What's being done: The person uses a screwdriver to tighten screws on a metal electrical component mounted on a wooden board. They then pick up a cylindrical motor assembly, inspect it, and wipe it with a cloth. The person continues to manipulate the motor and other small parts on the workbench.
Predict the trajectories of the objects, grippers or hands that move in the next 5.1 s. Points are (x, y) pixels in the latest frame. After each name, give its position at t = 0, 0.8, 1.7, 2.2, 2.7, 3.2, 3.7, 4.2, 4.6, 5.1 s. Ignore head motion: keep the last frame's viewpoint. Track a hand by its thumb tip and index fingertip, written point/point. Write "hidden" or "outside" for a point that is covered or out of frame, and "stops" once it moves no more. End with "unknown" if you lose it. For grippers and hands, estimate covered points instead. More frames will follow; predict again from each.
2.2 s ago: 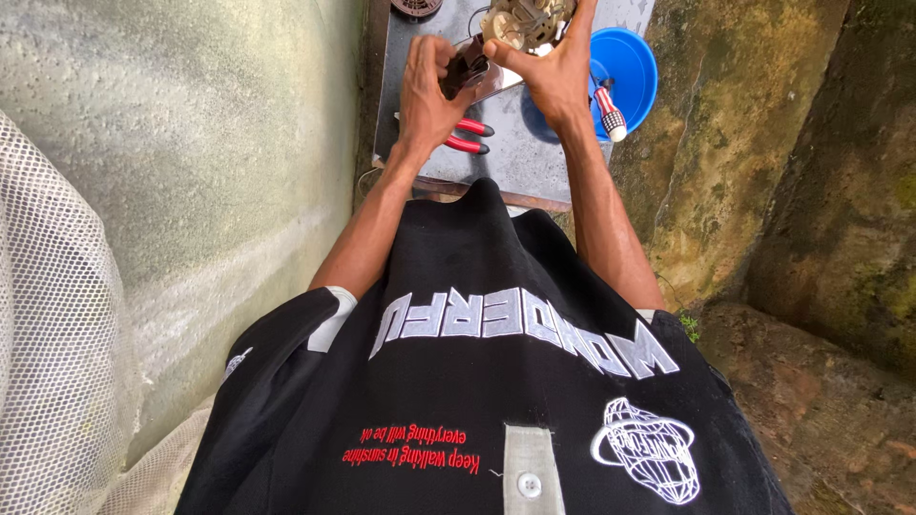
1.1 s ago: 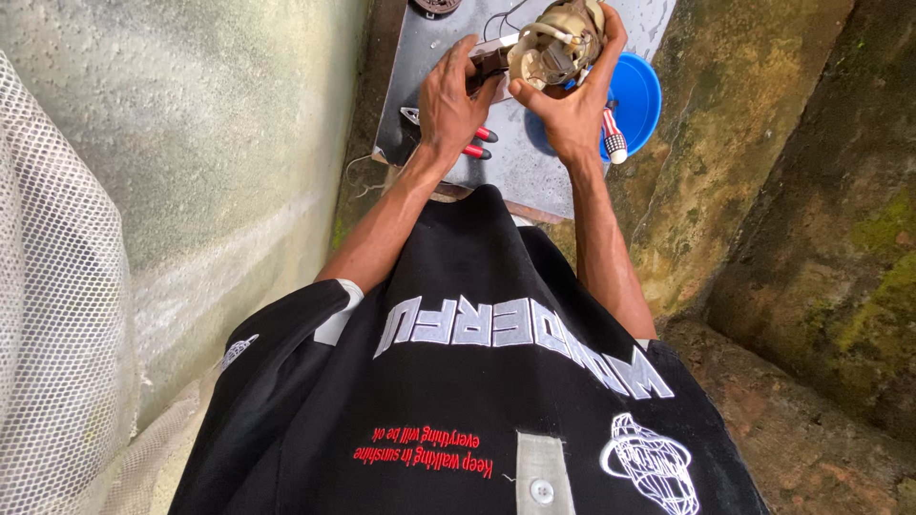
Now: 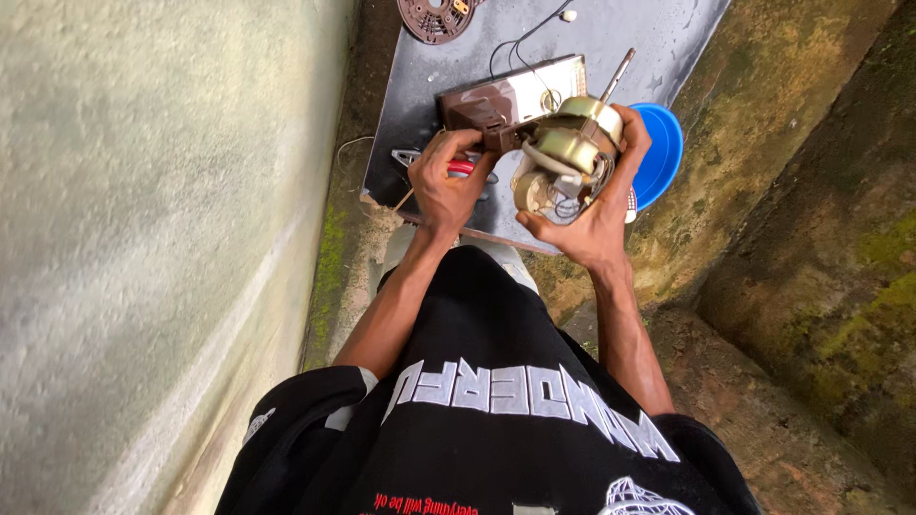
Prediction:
brass-coloured fan motor assembly: (570, 152) (551, 206) (576, 174) (571, 175) (572, 172) (553, 167) (548, 163) (542, 149) (542, 131) (561, 121)
brown and cream fan base: (512, 97) (512, 97) (512, 97) (512, 97) (512, 97) (512, 97) (512, 97) (512, 97) (472, 112) (469, 106)
left hand: (490, 150)/(478, 134) (489, 179)/(479, 142) (492, 177)/(482, 137) (501, 175)/(486, 130) (516, 183)/(485, 137) (508, 168)/(490, 137) (504, 163)/(500, 137) (496, 162)/(509, 135) (493, 171)/(498, 142) (492, 171)/(496, 139)
right hand: (521, 209)/(615, 117) (509, 232)/(599, 147) (530, 221)/(622, 137) (525, 229)/(616, 148) (519, 231)/(619, 149) (513, 236)/(601, 158) (507, 234)/(598, 166) (492, 243)/(595, 163) (474, 213)/(604, 166) (501, 197)/(621, 141)

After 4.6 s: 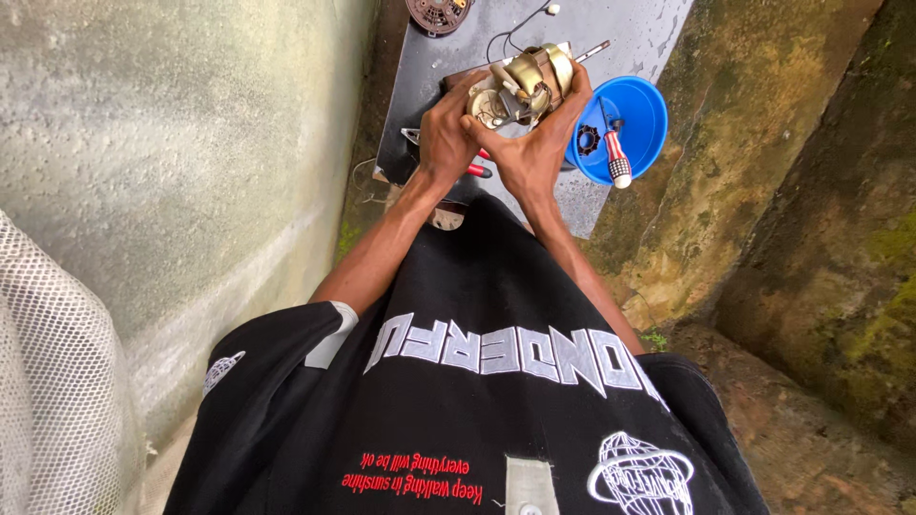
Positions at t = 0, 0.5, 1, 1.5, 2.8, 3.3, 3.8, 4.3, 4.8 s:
brass-coloured fan motor assembly: (524, 86) (539, 82) (501, 92) (491, 91) (467, 51) (485, 28) stops
brown and cream fan base: (464, 80) (461, 80) (503, 77) (546, 74) (495, 45) (515, 13) stops
flag-pattern screwdriver: (615, 154) (615, 154) (615, 154) (615, 154) (615, 154) (599, 150) (561, 126) (549, 62) (564, 33)
left hand: (484, 107)/(485, 76) (483, 111)/(484, 74) (479, 109)/(474, 75) (479, 106)/(476, 82) (479, 73)/(463, 51) (467, 118)/(462, 107) (552, 134)/(550, 133) (546, 90)/(534, 71) (538, 75)/(537, 49)
right hand: (468, 122)/(573, 62) (491, 111)/(587, 57) (453, 129)/(555, 64) (442, 135)/(548, 68) (524, 165)/(539, 152) (599, 163)/(609, 147) (550, 148)/(570, 116) (591, 118)/(618, 98) (553, 113)/(584, 77)

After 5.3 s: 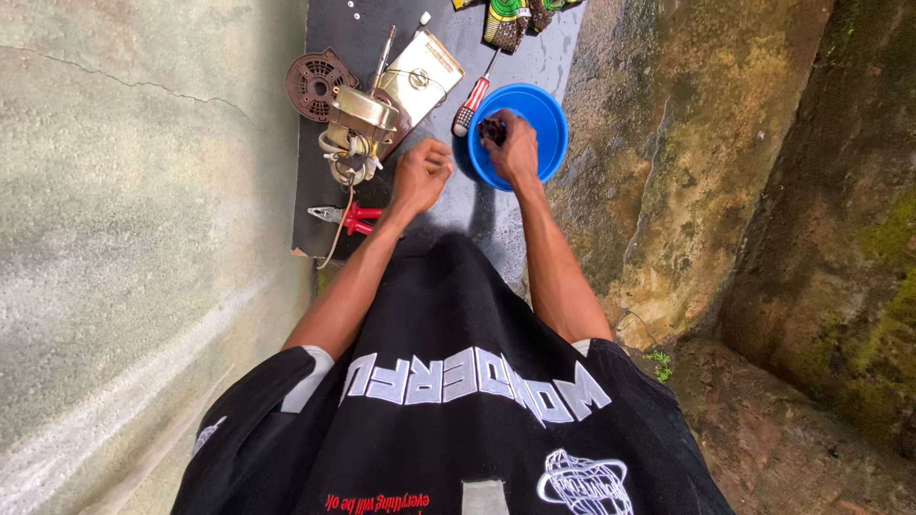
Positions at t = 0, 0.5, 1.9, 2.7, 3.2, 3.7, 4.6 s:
black notched plastic ring: (492, 132) hidden hidden (512, 153) (512, 153) (512, 153) hidden
bolt with dark wing head: hidden hidden (504, 153) (504, 129) (456, 166) (464, 161) (448, 157)
left hand: (450, 165)/(446, 150) (459, 167)/(454, 154) (495, 136)/(499, 149) (491, 136)/(496, 135) (442, 163)/(447, 180) (456, 169)/(460, 170) (447, 169)/(449, 167)
right hand: (484, 140)/(494, 116) (514, 132)/(523, 117) (506, 180)/(513, 149) (537, 132)/(533, 124) (515, 143)/(522, 132) (523, 142)/(526, 130) (499, 120)/(498, 120)

